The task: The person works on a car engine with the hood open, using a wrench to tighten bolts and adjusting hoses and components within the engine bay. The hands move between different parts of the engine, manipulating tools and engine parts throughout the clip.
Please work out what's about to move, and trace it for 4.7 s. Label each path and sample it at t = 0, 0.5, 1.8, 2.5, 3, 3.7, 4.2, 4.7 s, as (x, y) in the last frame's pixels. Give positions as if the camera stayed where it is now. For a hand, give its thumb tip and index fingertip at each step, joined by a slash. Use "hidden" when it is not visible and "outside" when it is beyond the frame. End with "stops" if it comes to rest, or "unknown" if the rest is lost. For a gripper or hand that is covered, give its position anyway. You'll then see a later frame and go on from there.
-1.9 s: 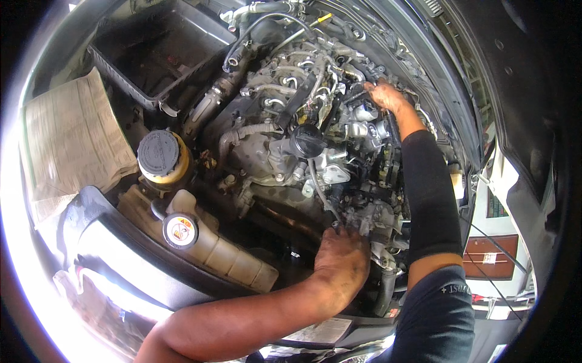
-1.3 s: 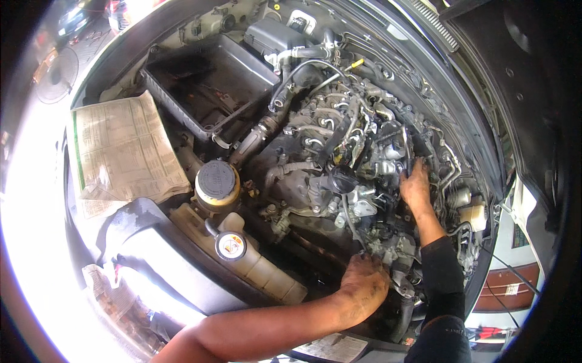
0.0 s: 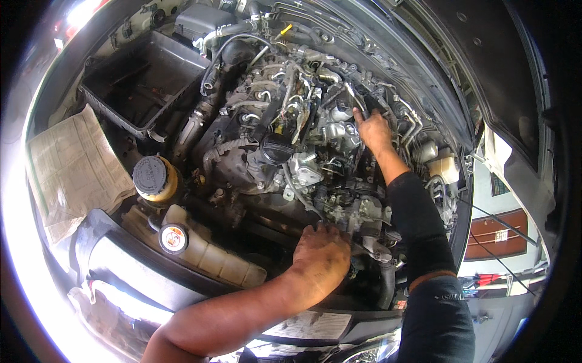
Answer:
ratchet wrench with black grip: (358, 103) (359, 104) (350, 87) (380, 146) (378, 136) (368, 132) (357, 134) (361, 138)
steel socket extension bar: (335, 95) (334, 96) (324, 91) (354, 132) (353, 124) (349, 127) hidden hidden
left hand: (336, 259)/(337, 243) (333, 258)/(334, 239) (331, 260)/(336, 239) (336, 257)/(322, 232) (329, 256)/(317, 228) (323, 253)/(317, 221) stops
right hand: (355, 109)/(373, 114) (356, 112)/(370, 112) (353, 96)/(347, 92) (369, 146)/(375, 141) (377, 136)/(377, 118) (363, 133)/(367, 123) (354, 139)/(359, 127) (357, 141)/(363, 140)

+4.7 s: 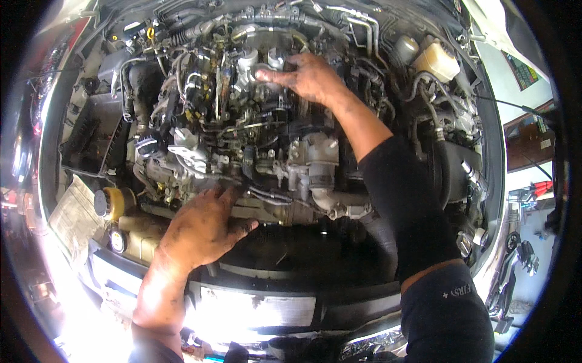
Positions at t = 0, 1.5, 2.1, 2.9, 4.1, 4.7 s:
ratchet wrench with black grip: (276, 74) (279, 75) (288, 57) (296, 51) (307, 42) (347, 54)
steel socket extension bar: hidden hidden (252, 64) (253, 53) (266, 34) (305, 39)
left hand: (254, 226)/(238, 189) (255, 229)/(242, 192) (257, 228)/(242, 190) (256, 227)/(240, 195) (261, 231)/(244, 196) (280, 233)/(270, 212)
right hand: (259, 81)/(290, 73) (259, 82)/(282, 72) (271, 57)/(288, 55) (287, 37)/(294, 44) (307, 27)/(305, 37) (343, 32)/(346, 36)

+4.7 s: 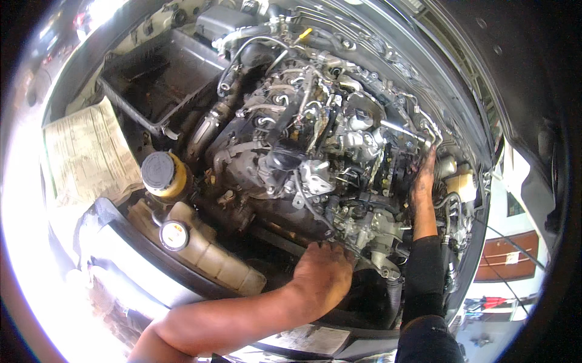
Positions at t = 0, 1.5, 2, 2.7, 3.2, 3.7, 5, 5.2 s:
ratchet wrench with black grip: (422, 160) (374, 162) (382, 142) (367, 214) (374, 224) (376, 226) (383, 232) (390, 243)
steel socket extension bar: (400, 130) (351, 131) (360, 122) (354, 178) (358, 183) (358, 185) (365, 179) (351, 133)
left hand: (345, 277)/(339, 258) (344, 274)/(347, 261) (373, 245)/(360, 216) (386, 214)/(368, 211) (392, 231)/(371, 228) (392, 236)/(373, 226) (383, 245)/(373, 232) (393, 249)/(378, 237)
right hand: (433, 148)/(424, 144) (362, 132)/(362, 148) (377, 144)/(375, 141) (339, 146)/(342, 133) (336, 145)/(335, 137) (338, 143)/(334, 136) (367, 171)/(364, 186) (355, 139)/(363, 152)

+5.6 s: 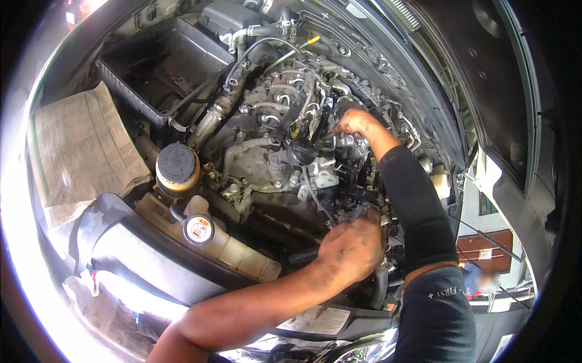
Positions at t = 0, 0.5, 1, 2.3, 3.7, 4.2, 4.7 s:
ratchet wrench with black grip: (378, 225) (379, 223) (380, 225) (361, 222) (364, 223) stops
left hand: (378, 236)/(369, 221) (372, 239)/(367, 221) (379, 234)/(364, 218) (370, 229)/(358, 219) (370, 230)/(352, 220) stops
right hand: (334, 131)/(341, 134) (336, 129)/(339, 131) (332, 124)/(343, 127) (332, 123)/(330, 125) (332, 128)/(337, 127) stops

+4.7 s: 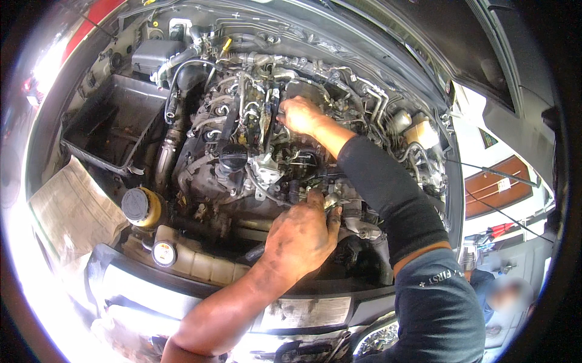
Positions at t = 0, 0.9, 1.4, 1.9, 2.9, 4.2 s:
ratchet wrench with black grip: (328, 205) (329, 206) (329, 207) (329, 206) (330, 208) (317, 201)
left hand: (334, 212)/(313, 205) (337, 211)/(316, 205) (338, 212)/(316, 204) (338, 212)/(316, 203) (338, 216)/(317, 205) (329, 204)/(311, 181)
right hand: (279, 119)/(286, 114) (277, 117)/(289, 114) (281, 120)/(281, 110) (290, 118)/(282, 111) (280, 118)/(279, 116) (406, 312)/(400, 308)

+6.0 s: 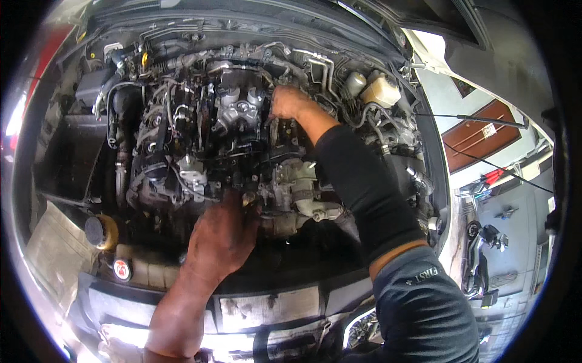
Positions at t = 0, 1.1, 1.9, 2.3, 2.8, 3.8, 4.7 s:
steel socket extension bar: (270, 118) (267, 106) (271, 109) (269, 106) (269, 106) (268, 106) hidden
right hand: (272, 114)/(280, 106) (262, 109)/(279, 104) (269, 113)/(278, 109) (264, 117)/(278, 108) (263, 116)/(277, 109) (264, 113)/(276, 106) (270, 113)/(268, 109)

